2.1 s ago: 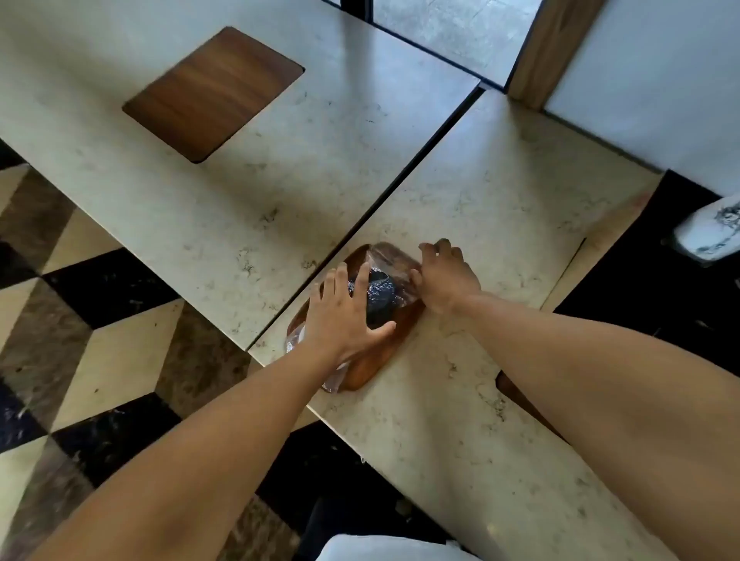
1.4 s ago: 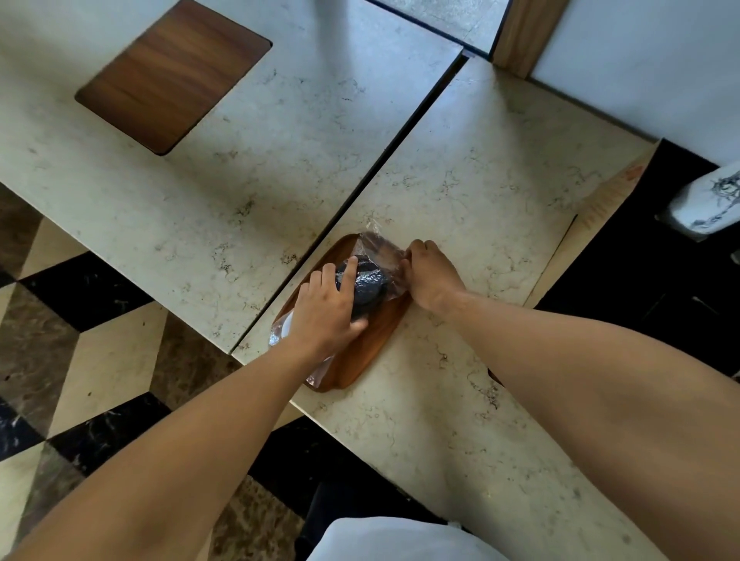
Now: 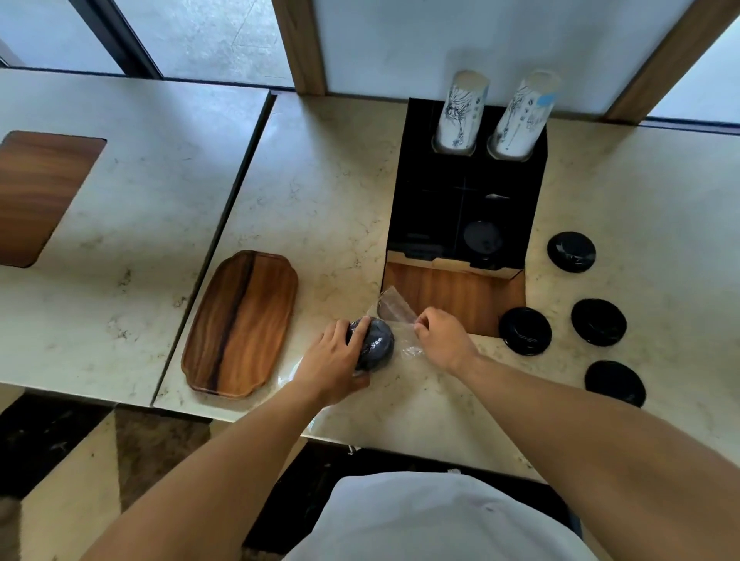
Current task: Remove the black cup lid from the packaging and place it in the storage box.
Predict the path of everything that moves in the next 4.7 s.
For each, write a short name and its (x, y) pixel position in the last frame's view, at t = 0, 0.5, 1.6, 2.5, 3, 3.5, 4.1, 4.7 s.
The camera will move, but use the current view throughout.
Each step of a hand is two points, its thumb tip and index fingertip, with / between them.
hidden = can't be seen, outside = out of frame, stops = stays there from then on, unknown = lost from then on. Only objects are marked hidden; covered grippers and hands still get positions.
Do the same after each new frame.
clear plastic bag: (364, 341) (373, 340) (372, 347) (378, 340) (372, 344) (354, 351) stops
white cup lid: (281, 366) (308, 373) (309, 376) (310, 373) (307, 373) (294, 379) stops
left hand: (367, 379)/(363, 317) (396, 357)/(366, 307) (395, 353)/(371, 320) (398, 352)/(372, 317) (404, 355)/(372, 308) (372, 376)/(340, 330) stops
right hand: (418, 323)/(417, 330) (408, 313)/(413, 303) (409, 312)/(415, 316) (427, 288)/(426, 297) (412, 304)/(406, 312) (398, 327)/(392, 327) (371, 345)/(381, 332) (371, 353)/(382, 354)

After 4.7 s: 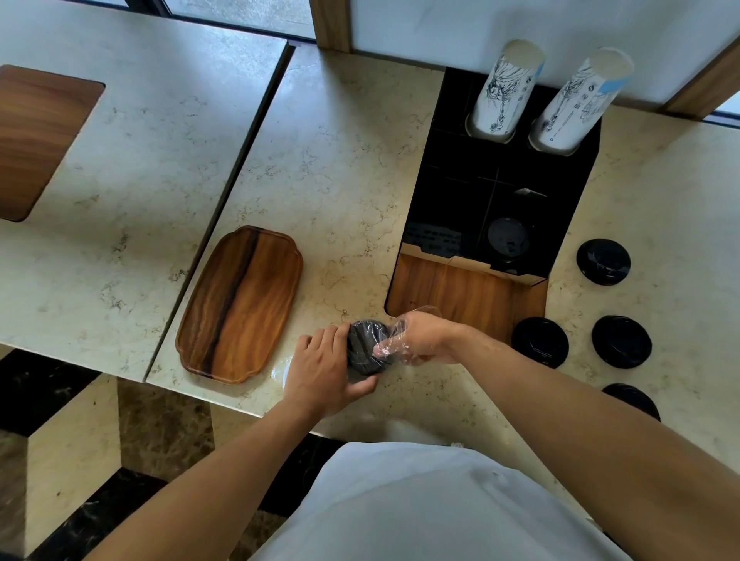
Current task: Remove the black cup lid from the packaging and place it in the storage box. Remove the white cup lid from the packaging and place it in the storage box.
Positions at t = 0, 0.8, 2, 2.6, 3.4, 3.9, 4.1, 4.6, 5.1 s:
clear plastic bag: (358, 352) (359, 343) (358, 301) (357, 301) (356, 301) (358, 300) (360, 303) (373, 316) (362, 329)
black cup lid: (370, 346) (432, 310) (530, 220) (517, 225) stops
white cup lid: (288, 372) hidden hidden hidden hidden hidden hidden hidden (336, 358)
left hand: (376, 373)/(343, 328) (370, 354)/(345, 325) (360, 316)/(332, 304) (360, 316)/(333, 307) (358, 316)/(334, 308) (360, 317)/(334, 308) (364, 323)/(339, 308) (382, 339)/(350, 306) (357, 374)/(322, 328)
right hand: (374, 354)/(386, 353) (441, 311)/(444, 304) (536, 227)/(542, 243) (525, 230)/(533, 252) (530, 237)/(534, 243) (527, 263)/(519, 262) (471, 271)/(460, 268) (445, 273)/(434, 267) (415, 306)/(397, 304)

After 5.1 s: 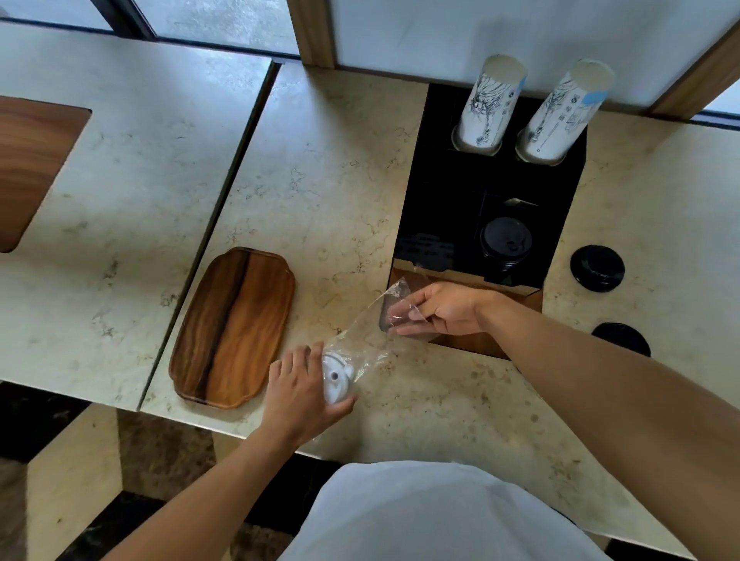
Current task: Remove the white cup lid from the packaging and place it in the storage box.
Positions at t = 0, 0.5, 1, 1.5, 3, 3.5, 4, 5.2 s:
clear plastic bag: (357, 347) (360, 364) (364, 360) (366, 365) (364, 363) (365, 361) (364, 365) (306, 399)
white cup lid: (332, 378) (337, 375) (346, 374) (351, 373) (348, 371) (346, 368) (362, 370) (375, 333)
left hand: (354, 394)/(317, 347) (355, 389)/(325, 347) (363, 388)/(331, 347) (366, 390)/(337, 349) (364, 394)/(329, 347) (363, 398)/(330, 350) (344, 405)/(329, 366) (352, 380)/(327, 348)
right hand: (410, 322)/(392, 321) (371, 363)/(367, 359) (370, 355)/(353, 356) (343, 373)/(361, 376) (347, 367)/(358, 371) (357, 361)/(359, 362) (388, 370)/(379, 357) (386, 321)/(390, 324)

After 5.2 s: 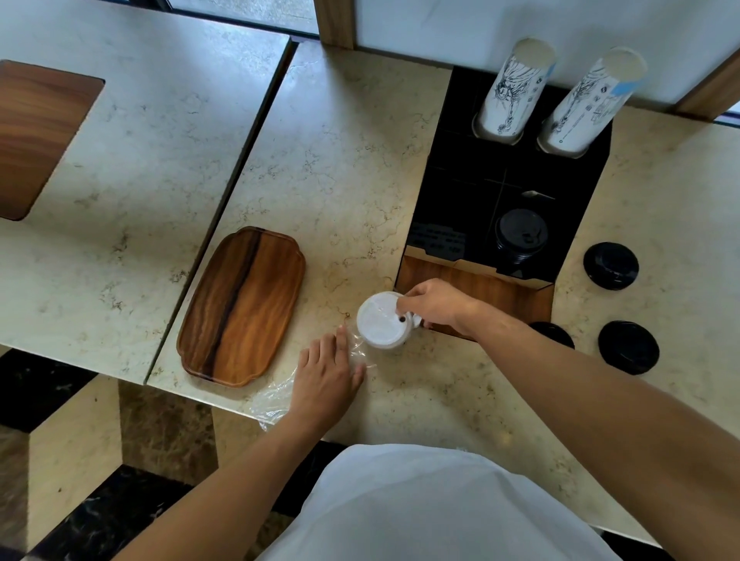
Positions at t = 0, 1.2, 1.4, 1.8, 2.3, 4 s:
clear plastic bag: (312, 382) (333, 337) (326, 338) (359, 342) stops
white cup lid: (384, 319) (400, 283) (400, 294) (406, 294) (425, 277) (450, 215)
left hand: (359, 365)/(335, 332) (319, 328)/(311, 340) (322, 320)/(310, 331) (353, 304)/(347, 312) (405, 283)/(396, 273) (439, 235)/(427, 224)
right hand: (395, 308)/(399, 312) (417, 287)/(416, 297) (414, 301)/(413, 308) (419, 305)/(418, 312) (436, 291)/(436, 295) unknown

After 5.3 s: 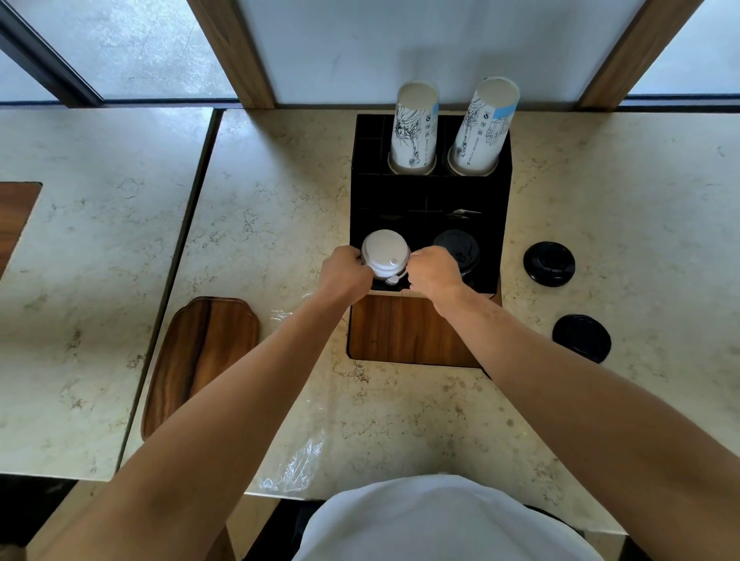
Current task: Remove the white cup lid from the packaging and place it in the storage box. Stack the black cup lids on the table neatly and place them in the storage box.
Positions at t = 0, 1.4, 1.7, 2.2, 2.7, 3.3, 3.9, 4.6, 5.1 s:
black cup lid: (502, 361) (502, 361) (502, 361) (502, 361) (502, 361) (508, 360) (482, 367) (514, 386) (508, 394)
black cup lid: (606, 404) (606, 404) (606, 404) (606, 404) (606, 404) (606, 404) (606, 404) (591, 408) (538, 400)
left hand: (357, 276)/(363, 270) (373, 290)/(376, 261) (375, 287)/(376, 254) (409, 294)/(406, 259) (462, 342)/(466, 338) (483, 366)/(469, 347) (481, 369)/(471, 358) (513, 393)/(508, 379) (507, 371)/(512, 386)
right hand: (415, 263)/(412, 264) (406, 282)/(409, 265) (409, 279)/(404, 262) (449, 288)/(448, 274) (542, 348)/(531, 338) (532, 374)/(526, 372) (529, 370)/(521, 361) (575, 430)/(625, 397) (523, 423)/(568, 381)

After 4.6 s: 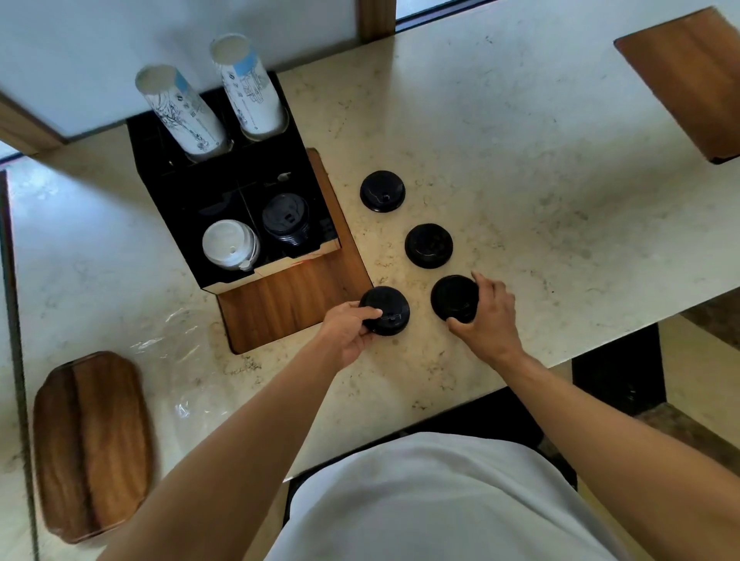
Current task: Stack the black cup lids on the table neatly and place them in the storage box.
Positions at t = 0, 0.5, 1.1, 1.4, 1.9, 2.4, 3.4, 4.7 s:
black cup lid: (456, 298) (404, 312) (382, 308) (377, 310) (375, 300) (372, 300) hidden hidden
black cup lid: (429, 245) (429, 245) (429, 245) (429, 245) (429, 245) (423, 246) (366, 302) (351, 298)
black cup lid: (383, 191) (383, 191) (383, 191) (383, 191) (383, 191) (383, 191) (383, 191) (372, 233)
left hand: (383, 316)/(377, 306) (369, 300)/(382, 311) (375, 312)/(376, 310) (369, 311)/(372, 309) (365, 308)/(361, 301) (357, 294)/(359, 298) (360, 308)/(359, 307) (339, 301)/(342, 295)
right hand: (447, 322)/(474, 276) (394, 337)/(419, 285) (373, 329)/(393, 285) (391, 302)/(390, 294) (402, 277)/(400, 275) (414, 271)/(430, 220) (349, 323)/(378, 280) (369, 265)/(374, 222)

